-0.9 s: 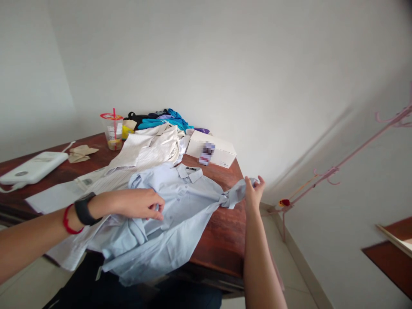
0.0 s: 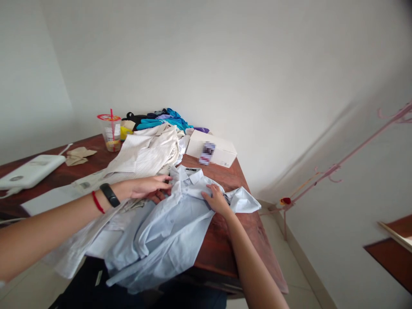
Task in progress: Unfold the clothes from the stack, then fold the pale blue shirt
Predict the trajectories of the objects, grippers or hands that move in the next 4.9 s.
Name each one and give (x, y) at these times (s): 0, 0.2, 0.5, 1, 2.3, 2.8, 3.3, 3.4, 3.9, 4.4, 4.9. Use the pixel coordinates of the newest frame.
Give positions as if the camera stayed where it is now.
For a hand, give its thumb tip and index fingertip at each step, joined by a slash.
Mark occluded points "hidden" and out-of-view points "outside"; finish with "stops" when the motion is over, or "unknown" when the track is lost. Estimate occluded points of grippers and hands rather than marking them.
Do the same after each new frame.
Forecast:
left hand: (174, 187)/(174, 182) (174, 201)/(171, 192) (178, 194)/(170, 192) (171, 156)/(167, 156) (137, 176)/(135, 169) (193, 179)/(187, 180) (193, 174)/(195, 171) (192, 165)/(195, 163) (195, 180)/(193, 167) (193, 171)/(194, 168) (186, 165)/(186, 163)
right hand: (203, 193)/(207, 186) (204, 192)/(206, 186) (207, 189)/(207, 186) (210, 187)/(211, 183) (214, 188)/(217, 182) (214, 189)/(216, 184) (214, 189)/(216, 184) (215, 188)/(216, 182) (212, 191)/(215, 185) stops

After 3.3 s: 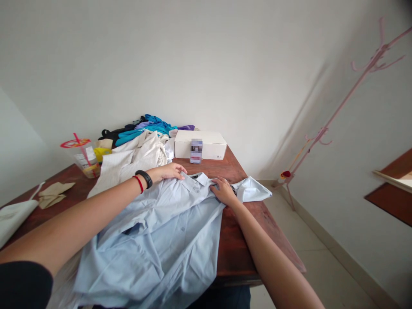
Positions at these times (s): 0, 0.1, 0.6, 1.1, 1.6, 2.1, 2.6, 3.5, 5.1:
pale blue button-up shirt: (171, 236) (171, 232) (173, 235) (174, 236) (172, 231) (172, 231) (173, 223) (170, 229) (176, 230)
left hand: (185, 179)/(187, 175) (181, 170)/(184, 166) (189, 183)/(185, 170) (184, 175)/(186, 171) (177, 170)/(176, 169) (185, 167)/(183, 164) (171, 275)/(175, 264) (216, 290)/(218, 269) unknown

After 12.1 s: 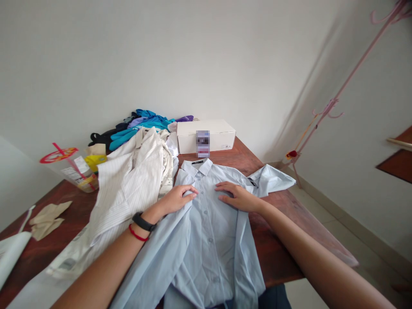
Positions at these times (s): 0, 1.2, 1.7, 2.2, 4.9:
pale blue button-up shirt: (206, 238) (206, 238) (206, 238) (206, 238) (212, 224)
right hand: (220, 197)/(213, 190) (219, 198)/(213, 191) (219, 198)/(213, 191) (219, 198)/(213, 191) (230, 185)/(229, 177)

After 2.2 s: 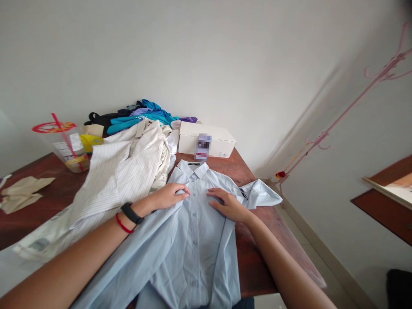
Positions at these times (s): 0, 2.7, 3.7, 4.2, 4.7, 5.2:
pale blue button-up shirt: (189, 238) (197, 228) (188, 248) (192, 249) (198, 244) (200, 247)
right hand: (210, 202)/(205, 195) (222, 192)/(222, 184) (222, 191)/(222, 183) (222, 191)/(221, 183) (221, 192)/(219, 181) (214, 208)/(208, 192)

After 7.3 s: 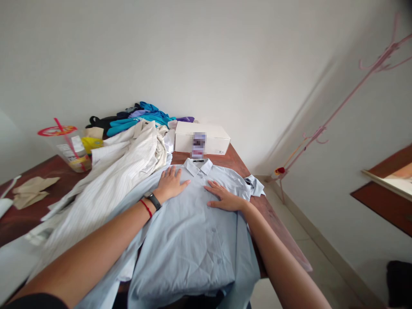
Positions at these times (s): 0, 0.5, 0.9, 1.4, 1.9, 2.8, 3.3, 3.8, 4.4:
pale blue button-up shirt: (187, 230) (187, 230) (187, 230) (187, 230) (193, 231) (193, 231) (196, 228) (191, 233) (195, 233)

